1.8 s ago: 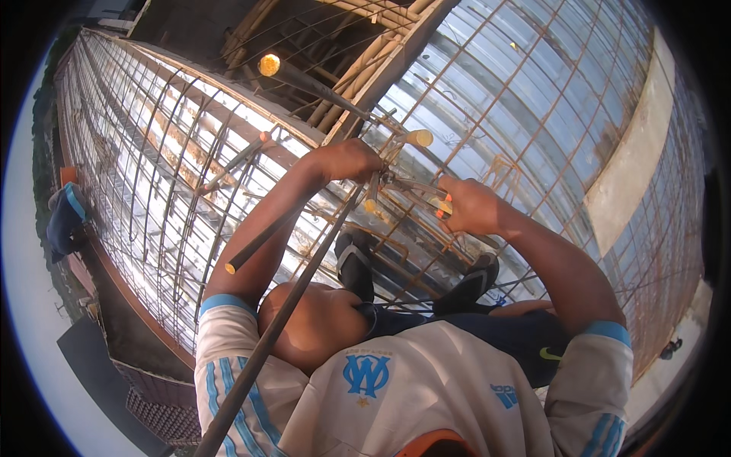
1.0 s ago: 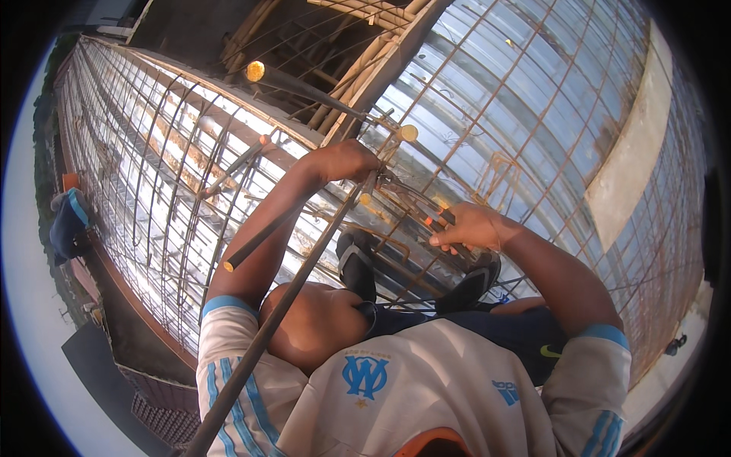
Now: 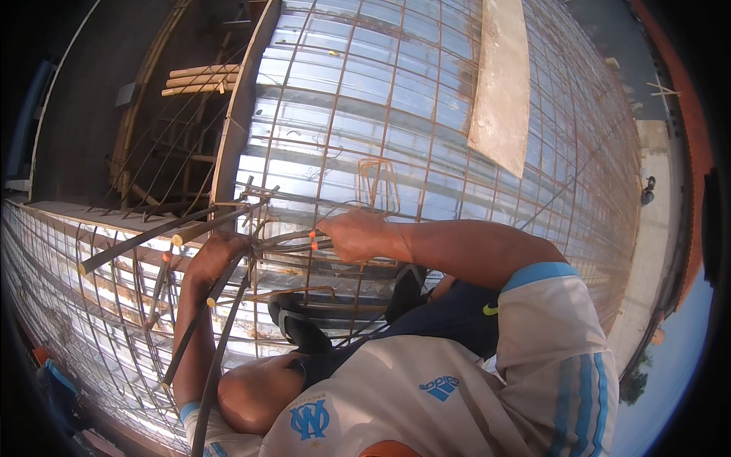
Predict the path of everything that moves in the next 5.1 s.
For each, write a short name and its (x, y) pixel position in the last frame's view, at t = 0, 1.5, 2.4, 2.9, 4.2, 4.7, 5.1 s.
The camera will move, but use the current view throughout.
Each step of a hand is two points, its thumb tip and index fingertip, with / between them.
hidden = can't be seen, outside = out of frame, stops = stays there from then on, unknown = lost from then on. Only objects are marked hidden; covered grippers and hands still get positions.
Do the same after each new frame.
tie-wire pincers with black and orange handles: (297, 241) (311, 231) (306, 238) (307, 248) (308, 235) (310, 247) (305, 228)
left hand: (247, 250)/(255, 247) (249, 238)/(259, 231) (248, 232)/(257, 228) (249, 235)/(261, 228) (246, 237)/(259, 229) stops
right hand: (337, 245)/(332, 234) (348, 237)/(343, 223) (345, 247)/(328, 222) (336, 263)/(336, 248) (350, 236)/(348, 224) (342, 270)/(348, 256) (345, 229)/(319, 199)

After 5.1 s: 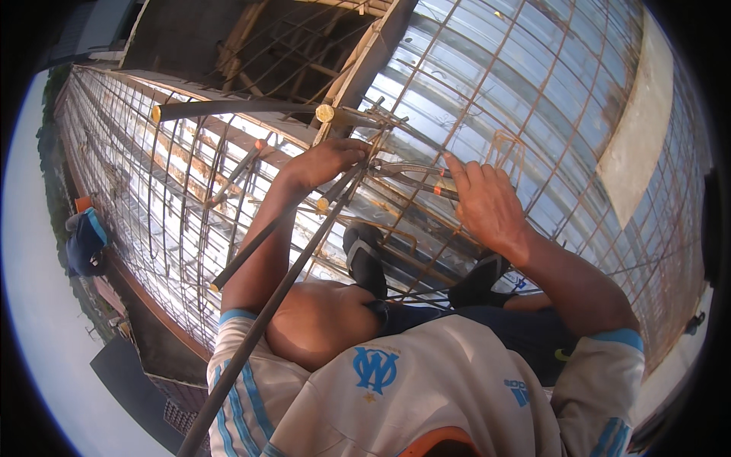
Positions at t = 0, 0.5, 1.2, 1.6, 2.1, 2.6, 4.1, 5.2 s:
tie-wire pincers with black and orange handles: (425, 177) (426, 205) (464, 158) (463, 150) (496, 152) stops
short piece of thin tie wire: hidden hidden hidden hidden hidden (473, 133) (500, 120) (444, 156)
left hand: (359, 157)/(370, 153) (355, 150)/(363, 147) (349, 286)/(350, 273) (502, 171)/(494, 180) (503, 172)/(497, 169) (449, 131)/(440, 128) (466, 135)/(473, 135) (422, 165)/(422, 159)
right hand: (465, 197)/(454, 156) (441, 227)/(434, 238) (486, 182)/(496, 182) (488, 173)/(486, 164) (481, 132)/(480, 142) (496, 127)/(503, 136) (539, 114)/(541, 113) (475, 163)/(473, 162)

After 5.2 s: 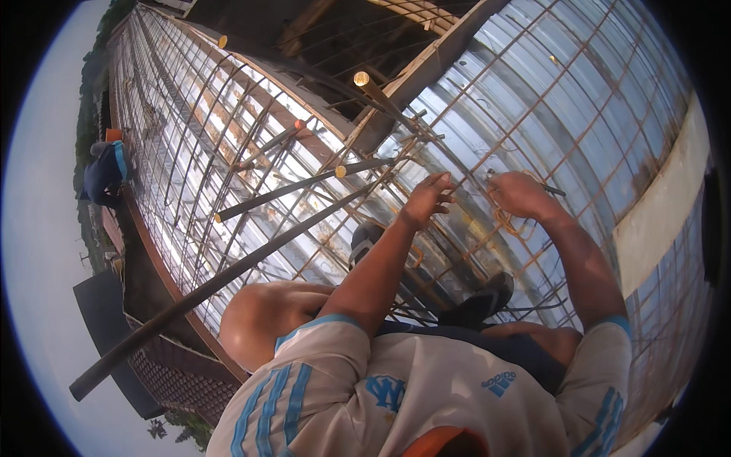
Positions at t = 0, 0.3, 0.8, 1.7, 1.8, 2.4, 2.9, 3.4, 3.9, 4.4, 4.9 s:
short piece of thin tie wire: (469, 181) (447, 173) (417, 163) (400, 162) (401, 161) (399, 167) (398, 167) (400, 165) (399, 165) (402, 167) (412, 167)
left hand: (446, 184)/(448, 179) (410, 180)/(397, 162) (409, 181)/(397, 160) (395, 176)/(384, 151) (396, 175)/(386, 156) (407, 179)/(411, 184) (414, 184)/(415, 188) (414, 188)/(416, 184) (413, 186)/(391, 173) (412, 184)/(402, 176) (426, 184)/(428, 181)
right hand: (497, 194)/(496, 193) (498, 183)/(495, 181) (445, 172)/(439, 166) (417, 161)/(408, 155) (416, 158)/(408, 152) (410, 160)/(407, 157) (411, 155)/(407, 154) (414, 161)/(407, 159) (414, 163)/(404, 156) (411, 165)/(407, 164) (419, 178)/(411, 180)

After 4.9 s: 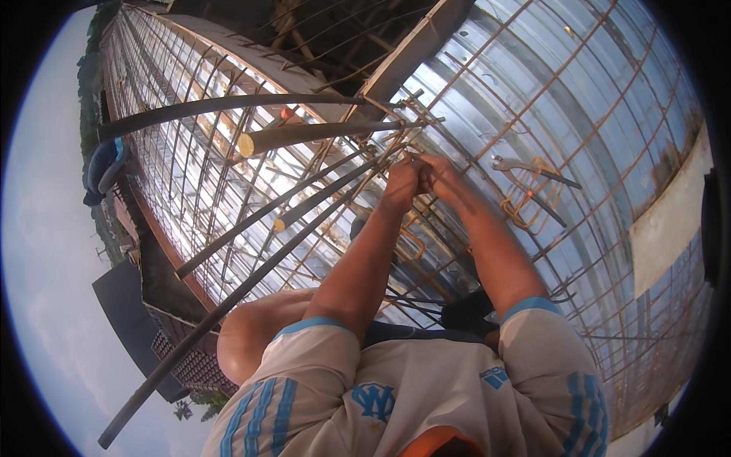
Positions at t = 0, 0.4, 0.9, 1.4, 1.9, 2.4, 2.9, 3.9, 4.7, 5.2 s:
left hand: (425, 172)/(428, 168) (415, 166)/(417, 166) (410, 174)/(415, 174) (413, 181)/(392, 161) (411, 161)/(401, 152) (405, 151)/(398, 150) (404, 153)/(398, 150) (406, 149)/(397, 150) (406, 164)/(402, 155) (406, 151)/(401, 149)
right hand: (418, 164)/(410, 166) (414, 159)/(411, 160) (416, 152)/(413, 158) (418, 141)/(414, 143) (417, 141)/(414, 147) (416, 146)/(418, 147) (419, 142)/(419, 144) (411, 151)/(410, 145) (404, 151)/(402, 149) (409, 148)/(408, 142)

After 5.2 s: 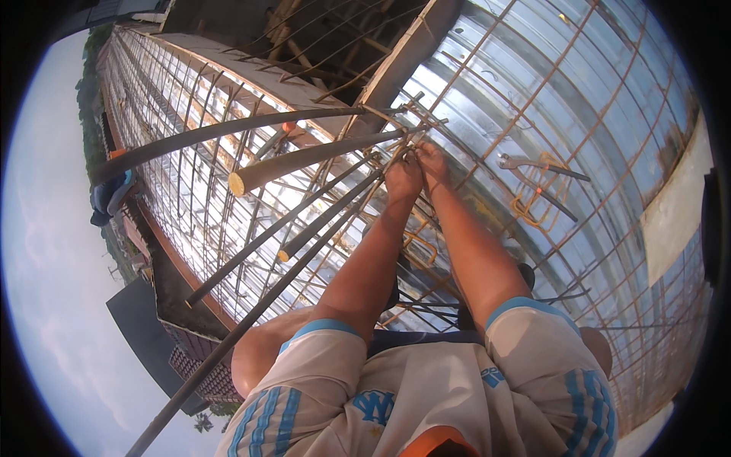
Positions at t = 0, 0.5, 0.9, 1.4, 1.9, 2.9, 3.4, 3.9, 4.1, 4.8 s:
left hand: (412, 155)/(407, 153) (412, 173)/(412, 175) (409, 166)/(407, 163) (411, 162)/(404, 160) (413, 173)/(408, 177) (418, 177)/(395, 165) (418, 179)/(407, 169) (400, 168)/(407, 166) (401, 169)/(407, 167) (398, 163)/(405, 164)
right hand: (415, 151)/(414, 145) (409, 164)/(404, 148) (406, 162)/(401, 145) (405, 156)/(397, 152) (405, 151)/(398, 149) (407, 160)/(403, 150) (407, 159)/(407, 157) (411, 163)/(404, 154) stops

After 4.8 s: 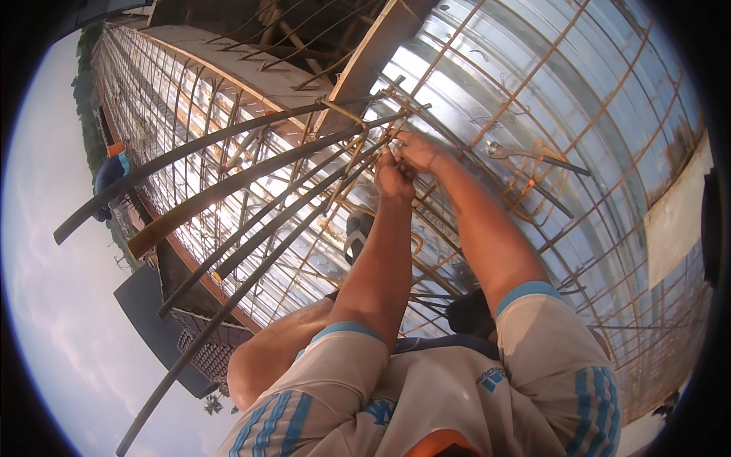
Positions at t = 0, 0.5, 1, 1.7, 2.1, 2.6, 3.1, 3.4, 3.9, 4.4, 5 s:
short piece of thin tie wire: (392, 143) (392, 145) hidden hidden hidden (392, 147) (391, 150) (391, 151) (390, 154) (395, 145) (416, 138)
left hand: (383, 149)/(390, 150) (387, 150)/(392, 151) (389, 150)/(393, 155) (389, 150)/(398, 145) (393, 151)/(398, 154) (393, 151)/(397, 155) (392, 160)/(396, 151) (401, 163)/(409, 160) (388, 175)/(388, 168) (398, 170)/(401, 158) (439, 160)/(435, 146)
right hand: (396, 151)/(387, 137) (396, 151)/(389, 140) (392, 145)/(388, 144) (390, 133)/(392, 136) (390, 134)/(392, 133) (398, 144)/(396, 140) (399, 152)/(396, 147) (400, 146)/(397, 141) (404, 147)/(398, 143) (396, 146)/(401, 146) (552, 188)/(559, 160)

